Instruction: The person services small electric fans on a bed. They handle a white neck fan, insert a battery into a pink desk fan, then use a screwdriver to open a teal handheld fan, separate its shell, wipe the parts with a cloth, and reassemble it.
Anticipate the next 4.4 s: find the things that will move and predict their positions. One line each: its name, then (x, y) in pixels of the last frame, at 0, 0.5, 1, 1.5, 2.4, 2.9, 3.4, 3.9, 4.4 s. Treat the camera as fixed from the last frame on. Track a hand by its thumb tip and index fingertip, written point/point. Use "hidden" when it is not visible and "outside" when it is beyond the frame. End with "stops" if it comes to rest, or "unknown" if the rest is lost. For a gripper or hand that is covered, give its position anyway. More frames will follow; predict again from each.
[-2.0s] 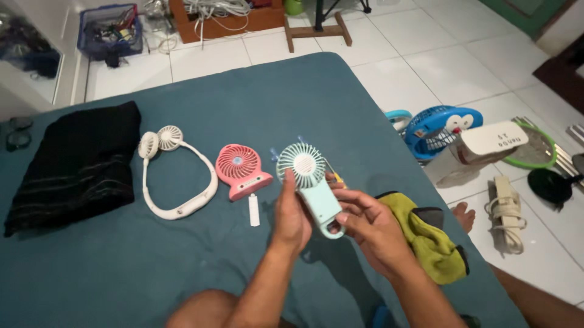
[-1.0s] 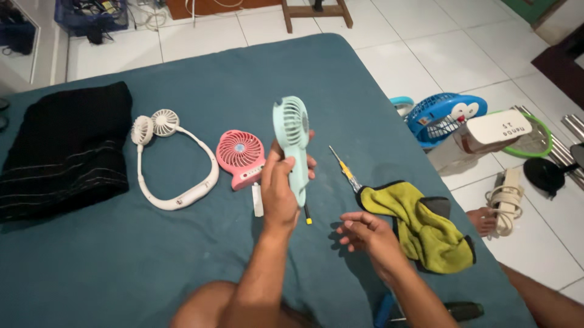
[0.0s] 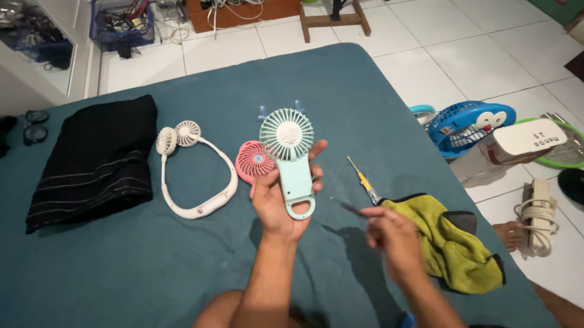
teal handheld fan: (291, 160) (297, 160) (296, 159) (304, 160) (306, 165) (308, 167) (310, 169) (315, 173) (316, 167)
small black screwdriver with yellow cap: (354, 210) (346, 219) (341, 213) (338, 209) (337, 195) (343, 191) (345, 195) stops
left hand: (274, 168)/(300, 139) (279, 170)/(308, 140) (277, 169)/(303, 139) (287, 170)/(310, 141) (290, 162)/(313, 150) (293, 162)/(317, 151) (296, 164)/(318, 153) (299, 172)/(324, 166) (299, 163)/(332, 156)
right hand: (373, 220)/(363, 214) (344, 224)/(345, 211) (340, 219)/(341, 207) (339, 215)/(341, 204) (338, 191)/(345, 196) (339, 188)/(340, 169) (335, 201)/(342, 166) (344, 199)/(338, 176) (334, 199)/(334, 185)

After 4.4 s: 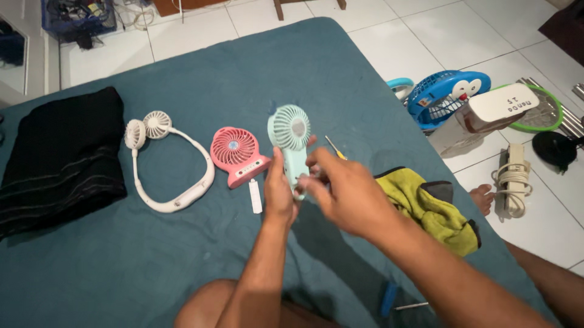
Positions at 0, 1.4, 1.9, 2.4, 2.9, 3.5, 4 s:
teal handheld fan: (292, 149) (284, 141) (278, 141) (267, 141) (267, 142) (274, 139) (287, 141)
small black screwdriver with yellow cap: (318, 179) (311, 177) (308, 171) (298, 167) (302, 164) (315, 162) (323, 180)
left hand: (274, 146)/(308, 136) (263, 143)/(289, 131) (257, 142)/(281, 132) (246, 141)/(276, 133) (245, 144)/(271, 131) (257, 141)/(274, 129) (273, 140)/(287, 129)
right hand: (310, 180)/(309, 166) (314, 176)/(318, 190) (306, 167)/(305, 151) (293, 171)/(285, 144) (298, 170)/(292, 136) (316, 162)/(313, 150) (322, 180)/(319, 180)

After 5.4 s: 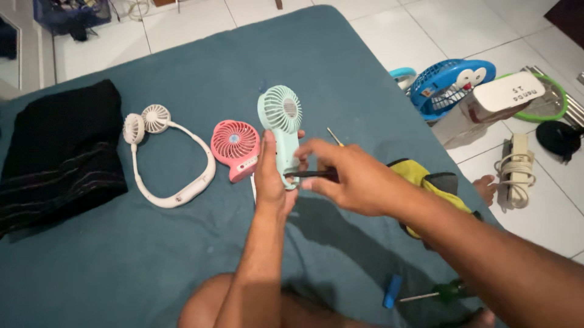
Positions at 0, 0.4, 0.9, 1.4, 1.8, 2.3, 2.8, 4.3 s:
teal handheld fan: (284, 134) (285, 134) (285, 136) (280, 134) (280, 133) (279, 135) (279, 133) (271, 131)
small black screwdriver with yellow cap: (316, 174) (321, 170) (318, 168) (318, 167) (323, 165) (326, 190) (321, 186) (313, 183)
left hand: (265, 135)/(287, 128) (268, 134)/(284, 125) (268, 134)/(281, 123) (263, 133)/(274, 119) (265, 133)/(275, 118) (260, 136)/(282, 124) (259, 134)/(281, 121) (254, 135)/(272, 116)
right hand: (311, 177)/(308, 163) (313, 177)/(306, 159) (314, 168)/(310, 144) (314, 158)/(314, 140) (318, 168)/(314, 143) (330, 186)/(328, 180) (316, 185)/(318, 182) (303, 190)/(313, 178)

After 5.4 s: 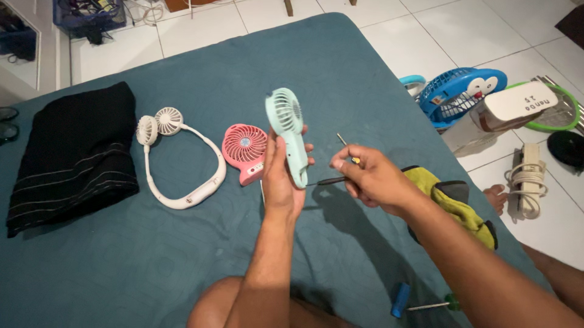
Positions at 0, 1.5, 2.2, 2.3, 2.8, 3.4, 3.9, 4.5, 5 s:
teal handheld fan: (290, 136) (295, 143) (308, 147) (308, 146) (317, 157) (315, 150) stops
small black screwdriver with yellow cap: (335, 179) (351, 178) (348, 177) (345, 177) (354, 193) (341, 179) (335, 177) stops
left hand: (278, 138)/(283, 116) (283, 143)/(293, 128) (293, 144)/(312, 136) (293, 144)/(312, 136) (324, 169)/(314, 142) (301, 146)/(320, 136) (305, 146)/(314, 130) stops
right hand: (333, 171)/(330, 164) (351, 175)/(351, 178) (354, 167)/(350, 177) (349, 168)/(345, 178) (352, 186)/(352, 184) (343, 175)/(339, 171) (335, 182)/(330, 166) (333, 177)/(336, 150) (329, 176)/(335, 148)

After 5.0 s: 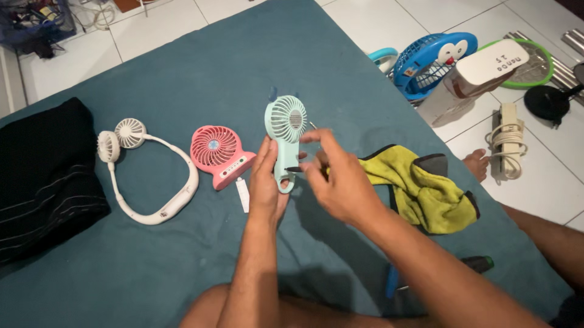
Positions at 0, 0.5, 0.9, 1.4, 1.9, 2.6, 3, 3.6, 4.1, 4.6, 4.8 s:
teal handheld fan: (287, 142) (286, 144) (293, 155) (300, 160) (283, 150) (283, 142) (279, 140) (281, 142) (281, 141) (285, 143) (293, 146)
small black screwdriver with yellow cap: (306, 169) (307, 171) (321, 179) (336, 192) (312, 285) (311, 263) (329, 184) (349, 168) (359, 176) (329, 179) (328, 175)
left hand: (272, 142)/(284, 126) (273, 143)/(282, 127) (292, 153)/(286, 136) (305, 172)/(291, 145) (275, 148)/(279, 138) (263, 145)/(288, 129) (257, 144)/(283, 124) (255, 144)/(285, 121) (256, 143)/(287, 122) (269, 145)/(281, 125) (282, 148)/(289, 132)
right hand: (302, 170)/(304, 139) (306, 169)/(305, 146) (326, 182)/(320, 177) (339, 194)/(336, 190) (318, 294)/(312, 287) (315, 265)/(314, 262) (323, 191)/(333, 190) (353, 152)/(340, 167) (350, 181)/(352, 172) (324, 184)/(323, 178) (328, 168)/(320, 153)

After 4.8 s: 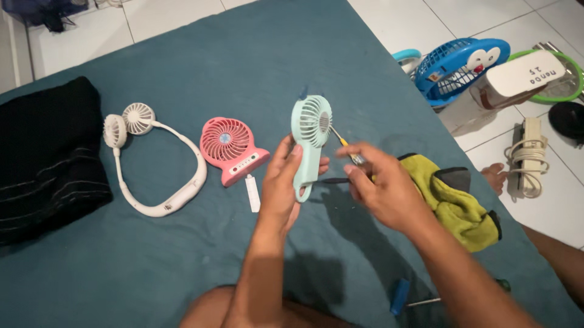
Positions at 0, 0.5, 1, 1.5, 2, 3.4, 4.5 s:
teal handheld fan: (309, 147) (328, 153) (305, 152) (302, 144) (303, 142) (326, 169) (319, 186)
small black screwdriver with yellow cap: (344, 180) (364, 191) (361, 190) (348, 192) (345, 195) (359, 177) (347, 167)
left hand: (297, 148)/(306, 131) (332, 164)/(318, 140) (291, 150)/(309, 146) (285, 144)/(307, 133) (287, 143)/(305, 128) (348, 203)/(328, 128) (275, 160)/(321, 141)
right hand: (345, 173)/(338, 157) (363, 192)/(361, 180) (363, 191)/(361, 182) (349, 194)/(343, 187) (349, 200)/(341, 192) (334, 202)/(343, 161) (327, 177)/(330, 149)

